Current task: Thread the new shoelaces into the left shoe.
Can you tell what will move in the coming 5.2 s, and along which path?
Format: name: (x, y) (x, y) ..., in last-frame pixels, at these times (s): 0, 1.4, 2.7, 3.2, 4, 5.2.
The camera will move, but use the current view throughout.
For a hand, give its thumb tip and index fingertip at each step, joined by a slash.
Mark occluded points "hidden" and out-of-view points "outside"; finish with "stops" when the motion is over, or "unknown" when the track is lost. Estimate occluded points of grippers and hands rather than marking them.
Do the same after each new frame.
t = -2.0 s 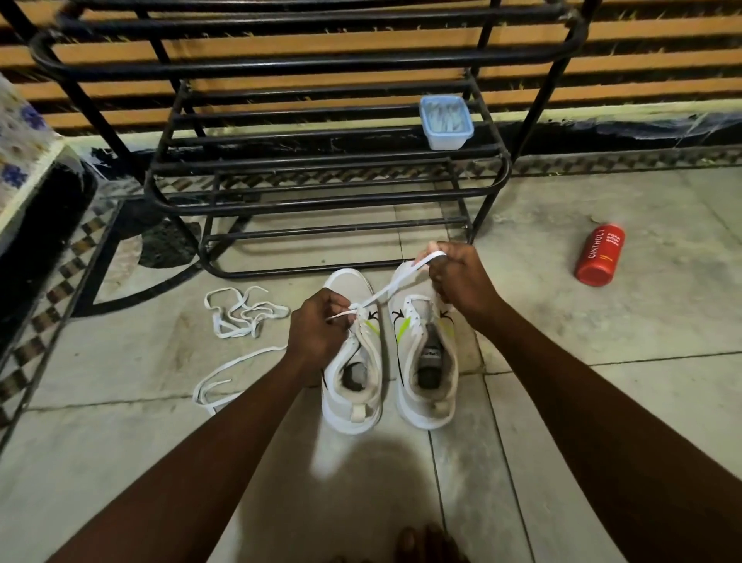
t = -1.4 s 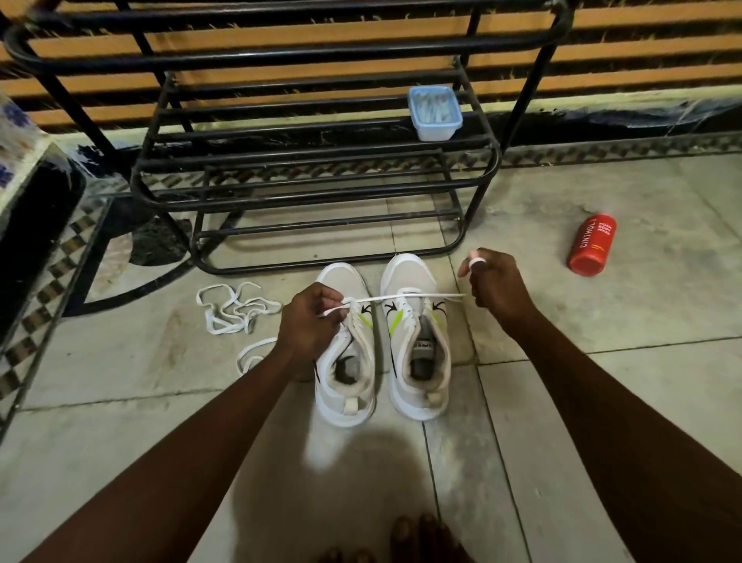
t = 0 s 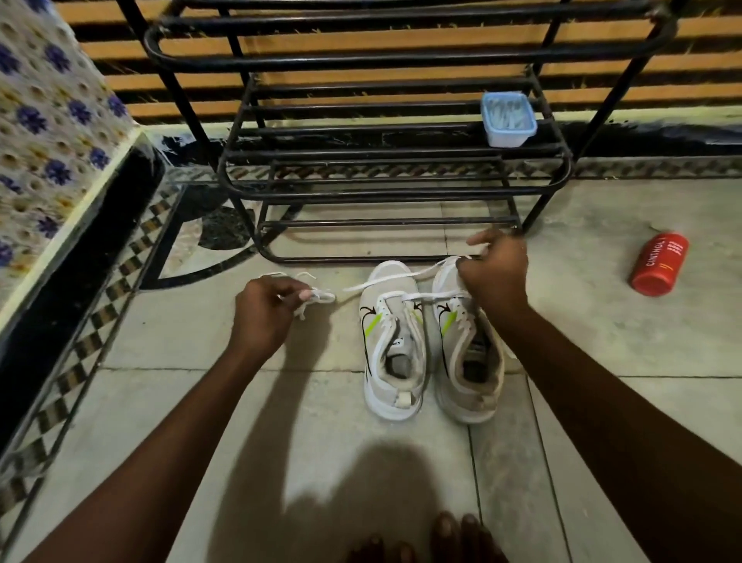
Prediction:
white shoelace: (388, 280) (472, 296) (478, 294) (475, 294) (447, 292) (441, 296)
left hand: (308, 295)/(311, 294) (381, 316)/(383, 316) (377, 327)/(377, 311) (363, 302)/(373, 309) (353, 302)/(362, 291) (363, 292)/(361, 288)
right hand: (462, 264)/(467, 247) (394, 299)/(390, 301) (391, 303)/(389, 291) (391, 304)/(395, 293) (393, 340)/(395, 328) (400, 337)/(395, 326)

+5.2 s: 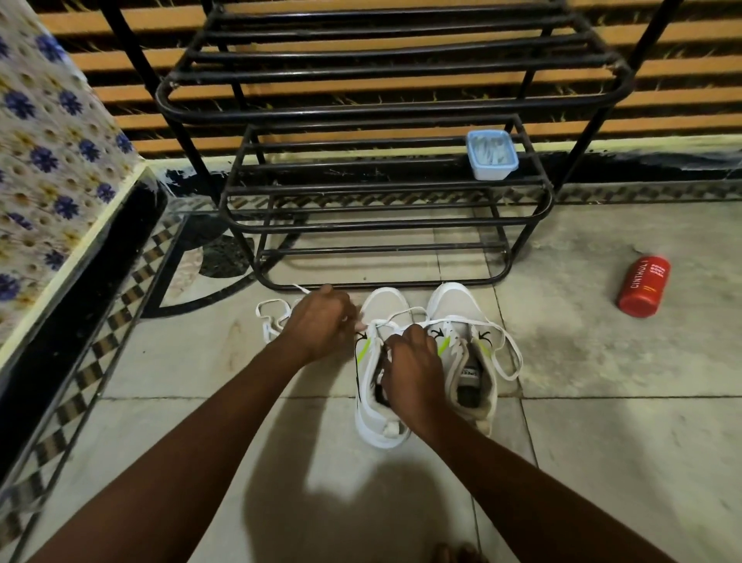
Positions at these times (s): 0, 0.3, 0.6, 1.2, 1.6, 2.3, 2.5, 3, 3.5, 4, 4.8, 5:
white shoelace: (435, 322) (392, 324) (391, 326) (383, 322) (388, 324) (353, 273) (352, 259) (357, 245) (361, 187) (364, 175) stops
left hand: (359, 319)/(357, 315) (312, 256)/(322, 267) (371, 314)/(358, 323) (361, 296)/(345, 312) (369, 285)/(360, 298) (352, 168)/(349, 192) (334, 111)/(346, 135) (359, 18)/(372, 32) outside outside outside outside
right hand: (395, 362)/(391, 351) (393, 367)/(390, 351) (392, 368)/(389, 356) (409, 331)/(406, 312) (424, 329)/(411, 298) (452, 154)/(443, 163) (468, 77)/(453, 95) outside outside outside outside outside

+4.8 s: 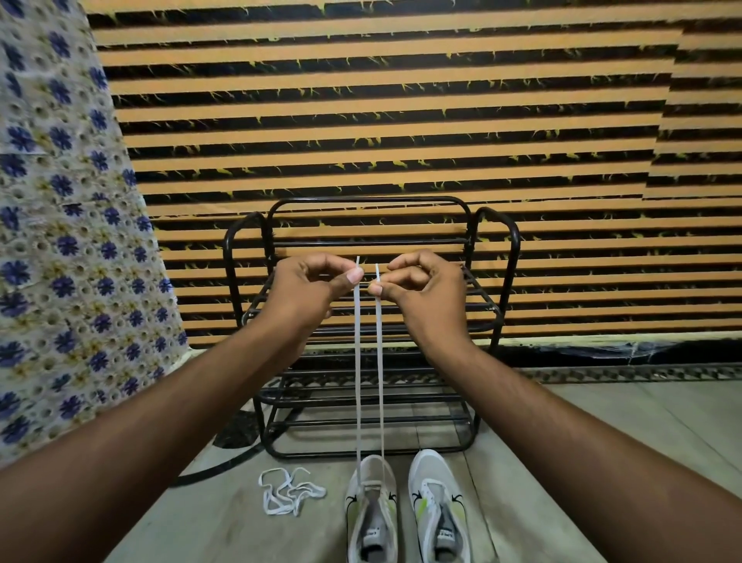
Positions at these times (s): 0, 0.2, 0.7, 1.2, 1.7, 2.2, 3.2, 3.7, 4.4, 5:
white shoelace: (358, 371) (358, 372) (342, 376) (392, 481) (384, 482) (376, 489) (376, 491) (376, 491) (378, 494) (378, 480)
white left sneaker with green stripe: (371, 517) (371, 517) (371, 517) (371, 517) (371, 517) (371, 524) (367, 516) (365, 510) (364, 504) (375, 468)
left hand: (357, 269)/(358, 270) (358, 269)/(359, 270) (337, 275)/(343, 276) (345, 385)/(358, 385) (366, 480)/(363, 476) (379, 500)/(365, 484) (373, 504)/(370, 491) (374, 503)/(368, 486) (373, 503)/(368, 485) (358, 433)/(361, 420)
right hand: (374, 285)/(391, 268) (378, 285)/(393, 268) (389, 294)/(401, 281) (399, 367)/(389, 359) (408, 455)/(392, 445) (391, 482)/(385, 479) (395, 478)/(391, 474) (394, 478)/(393, 473) (398, 480)/(400, 471) (410, 430)/(395, 418)

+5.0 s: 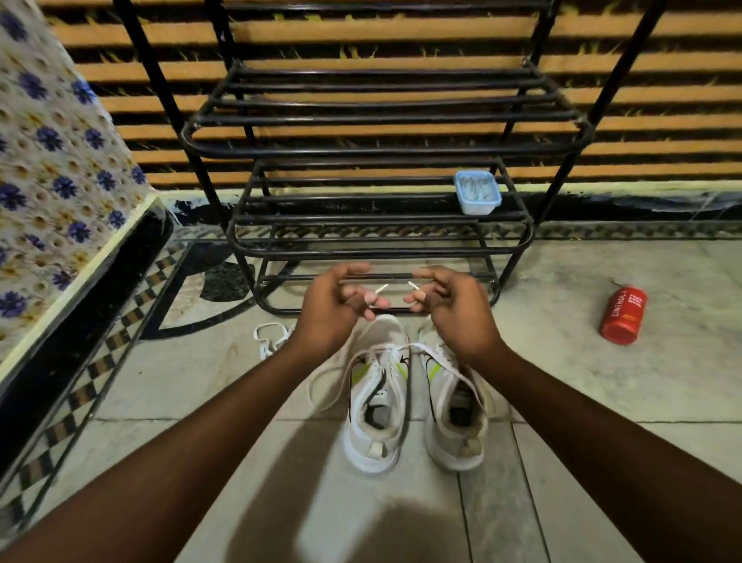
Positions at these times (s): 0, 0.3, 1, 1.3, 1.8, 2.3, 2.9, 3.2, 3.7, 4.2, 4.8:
white shoelace: (388, 347) (337, 275) (374, 179) (372, 178) (364, 171) (367, 176) (365, 181) (422, 236) (384, 366) (384, 371) (382, 375)
white left sneaker with green stripe: (377, 396) (377, 396) (377, 396) (377, 396) (377, 396) (377, 396) (377, 396) (377, 396) (377, 396) (381, 390) (378, 380)
left hand: (364, 295)/(368, 279) (358, 141)/(367, 143) outside outside outside outside outside (322, 27)/(334, 24) (353, 290)/(370, 294) (359, 354)/(371, 353) (362, 349)/(358, 344)
right hand: (431, 293)/(413, 278) (427, 154)/(424, 153) outside outside outside outside outside (450, 28)/(447, 7) (427, 262)/(415, 262) (409, 355)/(388, 350) (401, 361)/(384, 354)

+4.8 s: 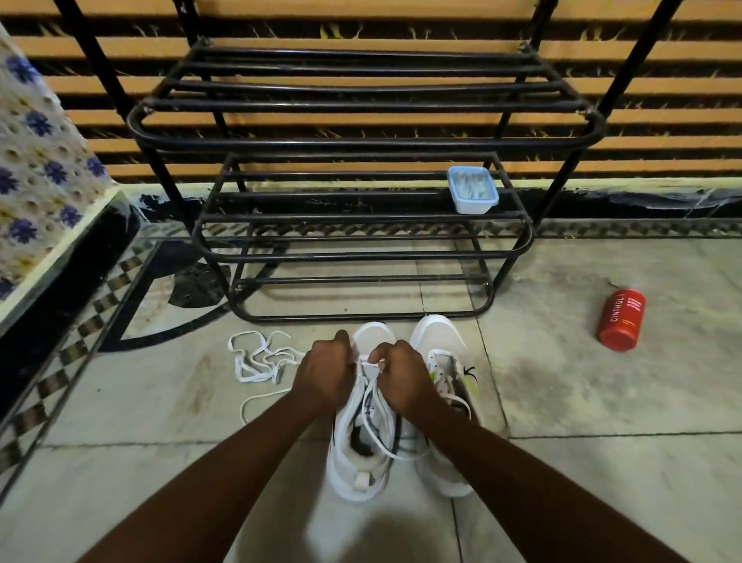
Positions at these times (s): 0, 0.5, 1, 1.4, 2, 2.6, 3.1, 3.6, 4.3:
white shoelace: (369, 389) (371, 383) (370, 383) (402, 221) (341, 195) (353, 205) (353, 190) (377, 241) (370, 362)
white left sneaker with green stripe: (363, 414) (378, 419) stops
left hand: (347, 361)/(343, 355) (338, 350)/(348, 356) (334, 222)/(342, 221) outside outside outside outside outside (329, 382)/(332, 384)
right hand: (390, 374)/(371, 366) (400, 354)/(387, 351) (415, 225)/(407, 217) outside outside outside outside outside (395, 296)/(388, 297)

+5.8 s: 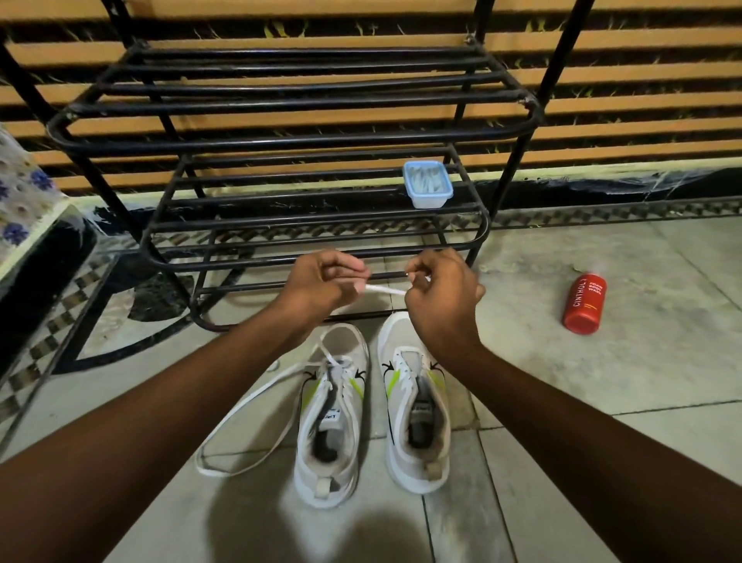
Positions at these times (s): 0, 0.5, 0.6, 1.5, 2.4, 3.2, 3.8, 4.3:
white shoelace: (307, 367) (343, 358) (349, 347) (321, 367) (315, 374) (325, 368) (318, 369) (295, 370)
white left sneaker with green stripe: (332, 416) (332, 416) (332, 416) (304, 418) (299, 418) (277, 424) (289, 424) (293, 424)
left hand: (363, 291)/(365, 273) (323, 351)/(335, 343) (318, 347)/(335, 336) (314, 382)/(318, 380) (310, 373)/(313, 382) (284, 372)/(286, 366) (290, 343)/(293, 342) (259, 306)/(269, 325)
right hand: (422, 285)/(405, 273) (402, 306)/(384, 299) (392, 317)/(377, 313) (339, 365)/(332, 365) (319, 369)/(327, 360) (337, 424)/(331, 411) (354, 411)/(344, 408) (348, 427)/(347, 419)

